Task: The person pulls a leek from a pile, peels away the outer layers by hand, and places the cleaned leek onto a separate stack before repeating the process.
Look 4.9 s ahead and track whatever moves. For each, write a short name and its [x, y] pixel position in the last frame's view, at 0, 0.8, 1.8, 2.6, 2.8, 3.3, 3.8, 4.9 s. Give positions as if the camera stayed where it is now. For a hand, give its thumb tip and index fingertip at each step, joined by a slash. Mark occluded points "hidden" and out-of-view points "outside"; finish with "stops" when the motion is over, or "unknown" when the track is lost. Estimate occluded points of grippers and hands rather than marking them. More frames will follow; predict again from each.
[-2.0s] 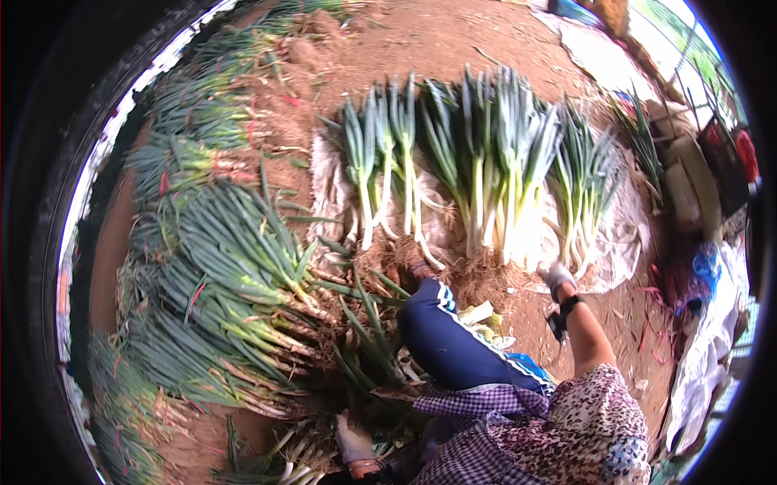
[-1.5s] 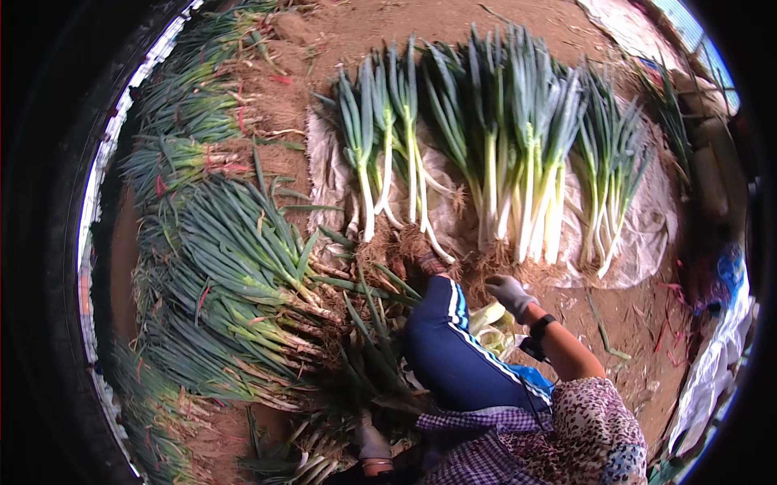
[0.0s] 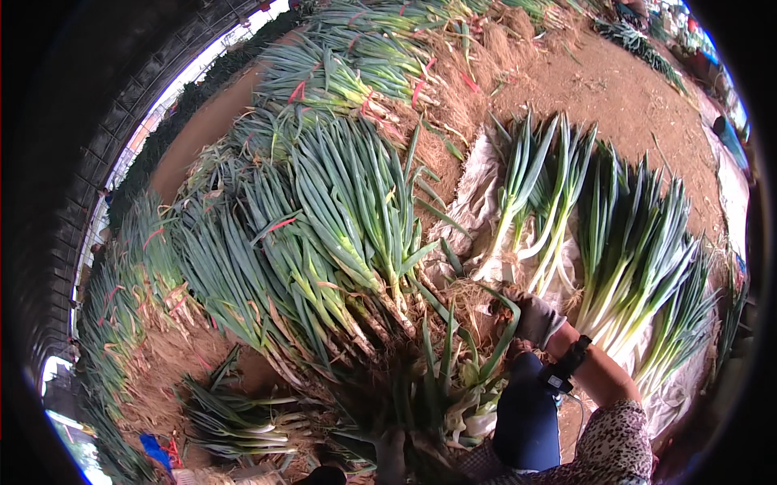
long knife: hidden [306, 287] [319, 248] [444, 412] [498, 383] [599, 355] hidden hidden
bunch of leek leaf scraps: [431, 388] [431, 388] [431, 388] [431, 388] [431, 388] [431, 388] [431, 388] [446, 427]
left hand: [399, 432]/[400, 427] [360, 430]/[366, 423] [353, 446]/[358, 435] [369, 437]/[372, 438] [357, 441]/[361, 441] [362, 453]/[366, 450] [398, 444]/[392, 434] unknown
right hand: [512, 298]/[504, 301] [341, 322]/[332, 325] [330, 280]/[333, 272] [514, 452]/[513, 436] [552, 416]/[548, 415] [594, 384]/[602, 369] [613, 387]/[632, 366] [447, 371]/[457, 351]

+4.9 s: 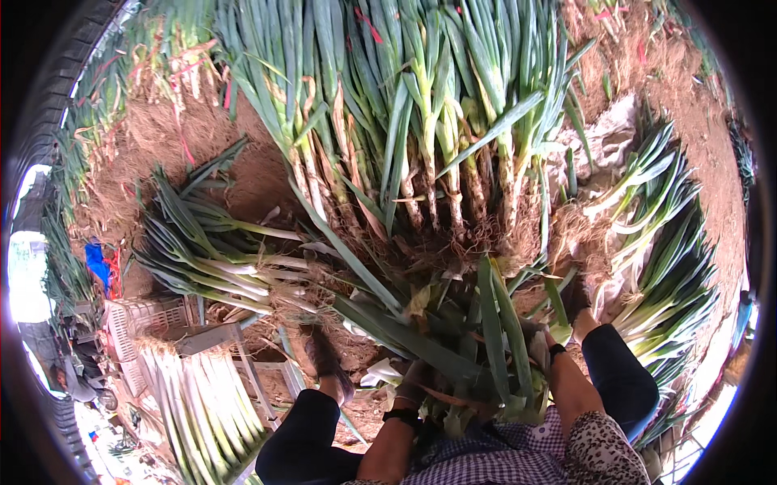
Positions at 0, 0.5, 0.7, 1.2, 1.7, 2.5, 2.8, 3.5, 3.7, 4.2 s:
bunch of leek leaf scraps: [455, 346] [453, 274] [429, 246] [447, 303] [472, 246] outside outside outside hidden hidden
right hand: [504, 288]/[513, 269] [584, 283]/[581, 239] [600, 265]/[590, 220] [547, 66]/[529, 63] unknown

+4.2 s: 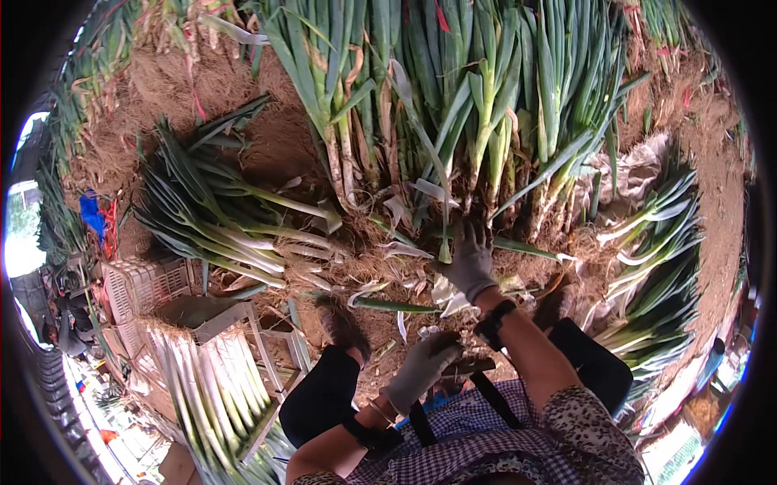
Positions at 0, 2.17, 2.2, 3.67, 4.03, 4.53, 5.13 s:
slender leek: hidden [447, 159] [499, 159] [407, 274] [364, 331] [360, 336] [411, 328]
left hand: [456, 346]/[460, 335] [450, 379]/[454, 354] [459, 374]/[464, 351] [410, 333]/[412, 315] [337, 319]/[344, 306] [348, 301]/[361, 304] [413, 242]/[416, 263]
right hand: [435, 262]/[459, 213] [461, 239]/[460, 224] [476, 247]/[475, 232] [464, 340]/[477, 336] [478, 354]/[490, 343] [439, 398]/[436, 376] [471, 447]/[475, 433]

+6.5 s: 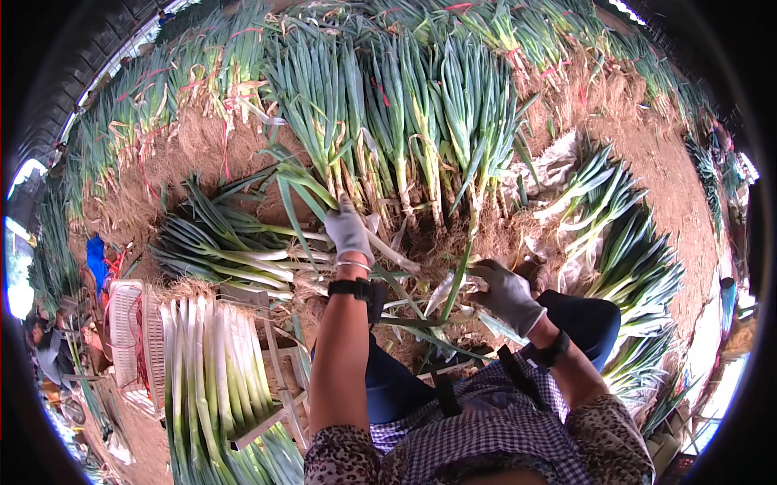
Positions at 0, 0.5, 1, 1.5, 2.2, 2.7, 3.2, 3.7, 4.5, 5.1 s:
slender leek: [346, 218] [369, 215] [378, 225] [347, 226] [593, 159] hidden hidden hidden hidden hidden
pair of thin peeled leeks: hidden hidden hidden hidden hidden hidden [586, 224] [604, 226] [632, 235] [703, 332]
left hand: [342, 188]/[353, 206] [371, 188]/[379, 206] [376, 194]/[382, 210] [332, 194]/[347, 211] [564, 212]/[558, 194] [461, 281]/[452, 273] [437, 299]/[430, 289] [397, 302]/[395, 296] [428, 302]/[423, 292] [468, 316]/[463, 302]
right hand: [470, 294]/[471, 268] [432, 256]/[432, 250] [468, 247]/[469, 247] [494, 279]/[493, 277] [540, 233]/[536, 237] [503, 237]/[499, 236] [505, 235]/[504, 232] [557, 249]/[556, 251] [609, 251]/[605, 257] [664, 385]/[656, 386]

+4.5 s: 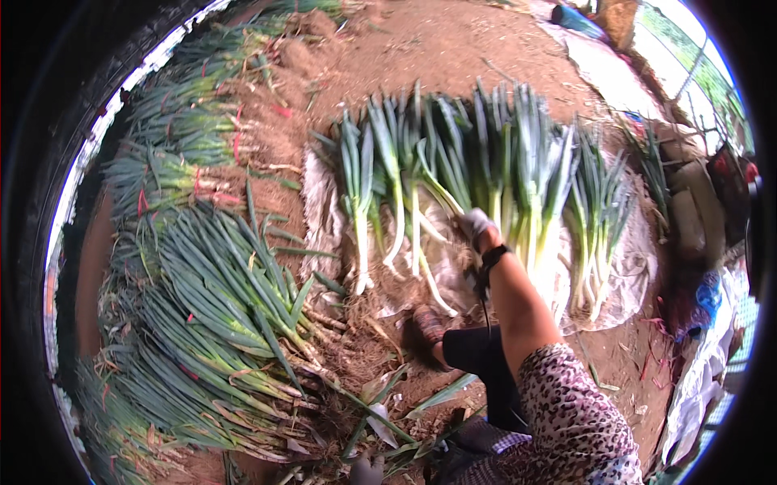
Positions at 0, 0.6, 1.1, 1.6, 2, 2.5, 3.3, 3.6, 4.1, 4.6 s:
pair of thin peeled leeks: [444, 196] [639, 154] [611, 228] hidden hidden hidden hidden hidden hidden hidden
large leek with fanned leaves: hidden hidden hidden hidden [269, 367] [269, 373] [238, 418] [241, 420] [195, 460] [306, 466]
left hand: [378, 459]/[369, 453] [404, 448]/[394, 438] [397, 467]/[383, 457] outside/[388, 484] outside/[340, 483] outside [353, 460]/[352, 455] [341, 450]/[341, 443] [373, 430]/[372, 420] [326, 433]/[335, 428]
right hand: [450, 220]/[454, 227] [650, 233]/[643, 242] [604, 271]/[600, 280] [427, 295]/[418, 282] [333, 401]/[325, 388] [321, 407]/[320, 400] [279, 427]/[277, 429] [286, 427]/[278, 432] outside/[271, 475] outside/[387, 480]

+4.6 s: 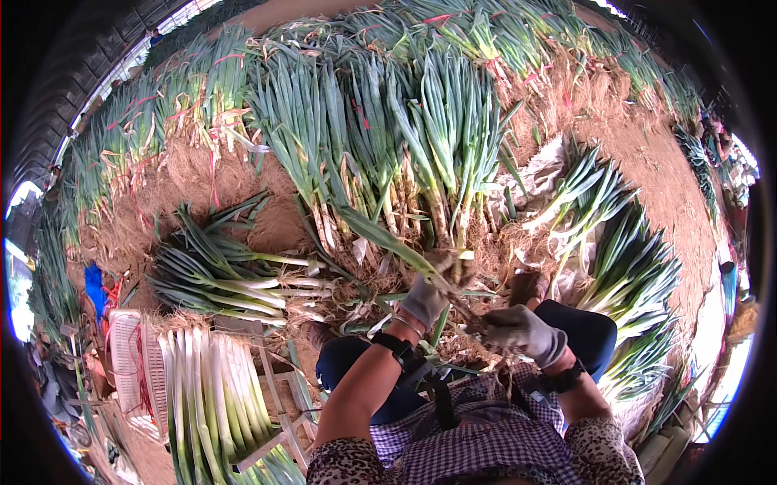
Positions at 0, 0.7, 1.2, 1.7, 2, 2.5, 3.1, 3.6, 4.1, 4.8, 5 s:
large leek with fanned leaves: [413, 258] [349, 248] [300, 265] [315, 276] [324, 275] [308, 267] [309, 262] [295, 282] [304, 254] [306, 272] [294, 277]
left hand: [455, 257]/[462, 262] [363, 247]/[363, 240] [306, 262]/[310, 250] [298, 264]/[309, 248] [311, 260]/[327, 249] [314, 265]/[321, 256] [307, 253]/[315, 238] [275, 252]/[281, 256] [305, 236]/[314, 235] [335, 251]/[337, 236] [304, 260]/[330, 241]
right hand: [496, 334]/[486, 327] [457, 318]/[455, 300] [466, 328]/[473, 320] [389, 331]/[389, 310] [336, 290]/[346, 282] [441, 313]/[446, 299] [421, 370]/[413, 359] [460, 361]/[447, 348] [441, 308]/[438, 294] [383, 204]/[392, 187] [298, 261]/[300, 230]

